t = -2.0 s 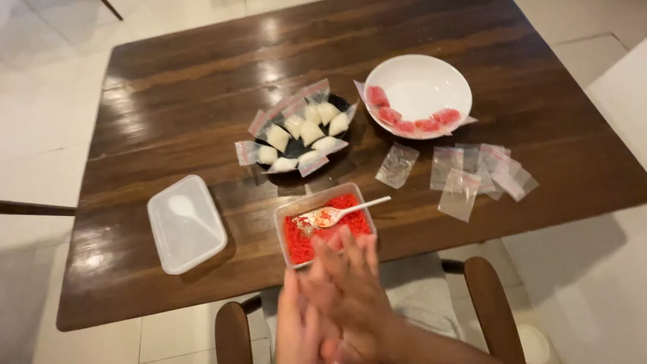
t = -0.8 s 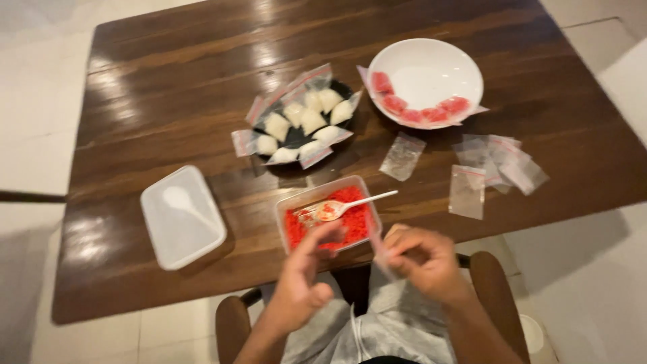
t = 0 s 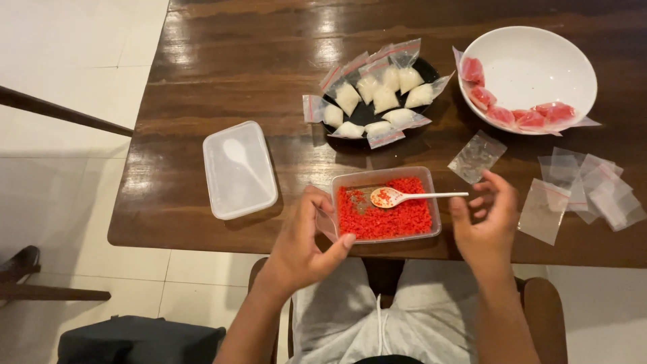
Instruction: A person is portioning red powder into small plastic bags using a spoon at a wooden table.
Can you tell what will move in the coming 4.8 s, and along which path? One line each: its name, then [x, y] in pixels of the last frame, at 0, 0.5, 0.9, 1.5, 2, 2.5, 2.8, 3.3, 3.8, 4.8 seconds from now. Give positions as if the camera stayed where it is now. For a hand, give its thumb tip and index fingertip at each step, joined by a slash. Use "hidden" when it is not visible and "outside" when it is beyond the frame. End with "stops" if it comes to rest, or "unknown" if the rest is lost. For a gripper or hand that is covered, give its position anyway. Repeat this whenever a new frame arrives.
white plastic spoon with red stains: [412, 196] [401, 190] [401, 193] [401, 201] [395, 206] [394, 208] [395, 208] [396, 209] [402, 208] [350, 199]
small clear zip bag: [327, 220] [326, 200] [326, 199] [327, 196] [327, 196] [329, 196] [330, 197] [329, 196] [330, 199] [332, 209]
left hand: [352, 239]/[328, 213] [352, 218]/[329, 174] [349, 215]/[331, 183] [346, 213]/[333, 193] [349, 215]/[333, 192] [350, 213]/[333, 195] [350, 214]/[334, 196] [349, 214]/[334, 195] [353, 218]/[334, 195] [359, 226]/[342, 201]
right hand: [455, 196]/[487, 176] [428, 191]/[433, 181] [459, 192]/[439, 194] [461, 199]/[448, 207] [450, 198]/[438, 208] [444, 199]/[433, 208] [448, 199]/[436, 206] [450, 198]/[438, 207] [459, 195]/[446, 205] [391, 202]/[383, 206]

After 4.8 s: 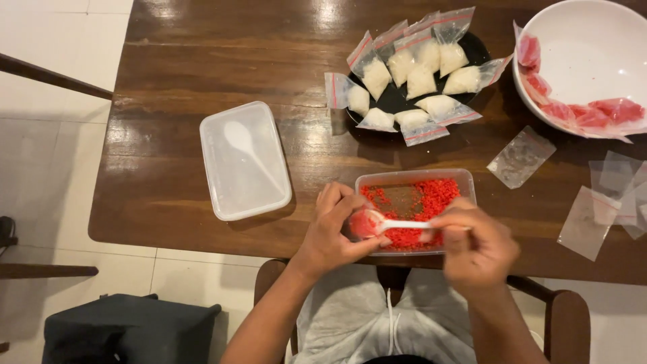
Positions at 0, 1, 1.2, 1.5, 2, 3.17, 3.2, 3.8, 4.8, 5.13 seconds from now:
white plastic spoon with red stains: [396, 223] [371, 224] [393, 221] [436, 200] [405, 217] [421, 226] [419, 226] [424, 226] [423, 226] [429, 223]
small clear zip bag: [362, 222] [357, 217] [356, 216] [350, 213] stops
left hand: [389, 240]/[370, 209] [378, 225]/[361, 206] [384, 235]/[356, 203] [376, 227]/[356, 204] [364, 221]/[349, 193] [367, 220]/[351, 193] [367, 221]/[352, 193] [369, 221]/[350, 195] [368, 220]/[350, 195] [373, 224]/[352, 197]
right hand: [447, 229]/[429, 227] [394, 241]/[375, 232] [433, 232]/[417, 222] [512, 209]/[491, 206] [439, 242]/[427, 234] [465, 247]/[453, 239] [462, 247]/[451, 240] [485, 240]/[463, 236] [485, 239]/[465, 236] [495, 239]/[476, 233]

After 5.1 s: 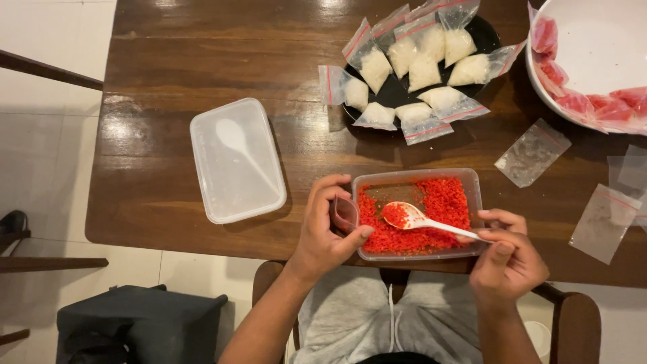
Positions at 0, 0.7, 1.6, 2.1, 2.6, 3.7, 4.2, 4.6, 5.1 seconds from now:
white plastic spoon with red stains: [431, 223] [407, 226] [363, 236] [361, 236] [363, 232] [382, 225] [429, 200] [405, 210] [413, 223]
left hand: [370, 228]/[348, 198] [385, 239]/[359, 205] [371, 227]/[357, 207] [363, 225]/[361, 213] [372, 227]/[360, 214] [375, 228]/[352, 207] [359, 223]/[346, 200] stops
right hand: [501, 243]/[481, 234] [485, 255]/[463, 242] [389, 253]/[369, 237] [383, 248]/[371, 237] [383, 242]/[378, 232] [429, 235]/[406, 216] [480, 218]/[467, 207] [449, 233]/[435, 223] [465, 238]/[451, 232]

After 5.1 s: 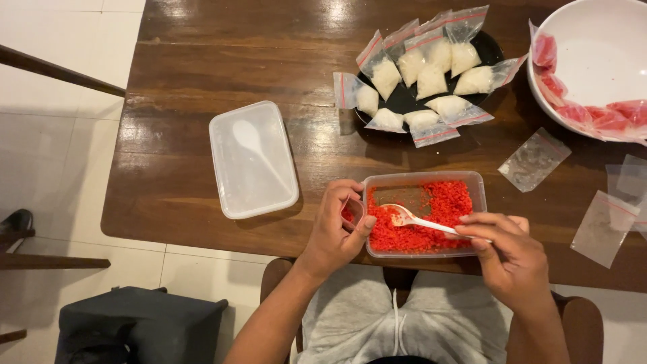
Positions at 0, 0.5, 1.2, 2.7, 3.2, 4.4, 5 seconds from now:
white plastic spoon with red stains: [422, 222] [419, 225] [422, 226] [442, 223] [420, 226] [391, 229] [386, 233]
small clear zip bag: [352, 213] [353, 213] [355, 215] [369, 219] [371, 222] stops
left hand: [371, 218]/[357, 200] [373, 218]/[359, 200] [378, 226]/[358, 203] [391, 233]/[377, 206] [383, 231]/[375, 206] [395, 238]/[370, 209] [387, 234]/[370, 211]
right hand: [472, 237]/[459, 232] [464, 242]/[450, 236] [467, 238]/[453, 236] [519, 243]/[495, 235] [489, 241]/[466, 239] [421, 244]/[403, 236] [410, 247]/[393, 235]

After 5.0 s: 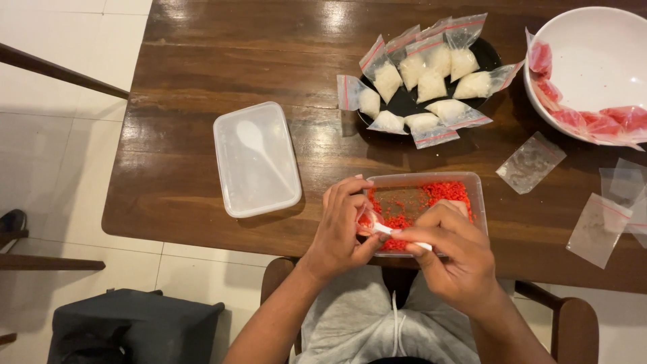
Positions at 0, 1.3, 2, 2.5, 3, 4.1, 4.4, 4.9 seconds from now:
white plastic spoon with red stains: [386, 231] [400, 230] [420, 211] [399, 232] [408, 240] [422, 227] [427, 243] [442, 236]
small clear zip bag: [366, 222] [361, 223] [344, 214] [354, 215] stops
left hand: [386, 233]/[369, 211] [382, 229]/[364, 207] [360, 213]/[352, 201] [370, 216]/[360, 204] stops
right hand: [410, 244]/[393, 233] [439, 251]/[420, 238] [445, 233]/[437, 225] [422, 268]/[408, 260] [449, 271]/[428, 270] [452, 262]/[440, 251] [465, 273]/[452, 267] [477, 267]/[468, 261]

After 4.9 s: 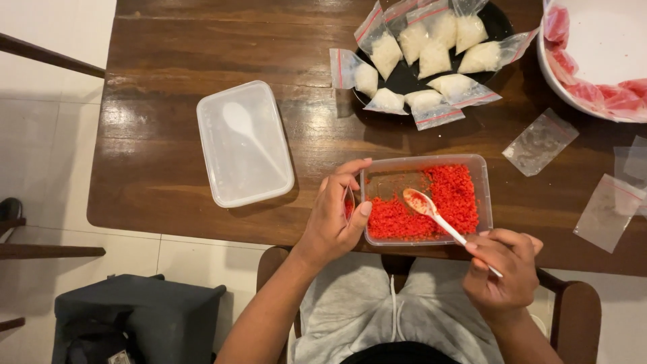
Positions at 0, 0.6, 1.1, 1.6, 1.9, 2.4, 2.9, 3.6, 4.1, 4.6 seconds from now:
white plastic spoon with red stains: [443, 223] [421, 231] [419, 232] [421, 231] [421, 231] [423, 229] [424, 228] [429, 228] [438, 231] [419, 230]
small clear zip bag: [349, 204] [353, 207] [353, 206] [355, 207] [355, 207] [357, 210] [359, 207] [358, 207] [367, 207] [364, 209]
left hand: [367, 202]/[357, 192] [371, 203]/[361, 190] [370, 203]/[361, 192] [372, 203]/[362, 193] [372, 204]/[360, 192] [379, 223]/[362, 195] [382, 216]/[365, 199] [372, 222]/[362, 195] [385, 218]/[371, 197] [387, 222]/[367, 198]
right hand: [479, 256]/[470, 250] [455, 267]/[443, 258] [451, 267]/[442, 256] [457, 265]/[449, 256] [455, 261]/[450, 253] [457, 260]/[452, 252] [458, 260]/[454, 249] [464, 263]/[459, 250] [488, 276]/[477, 262] [467, 270]/[456, 256]

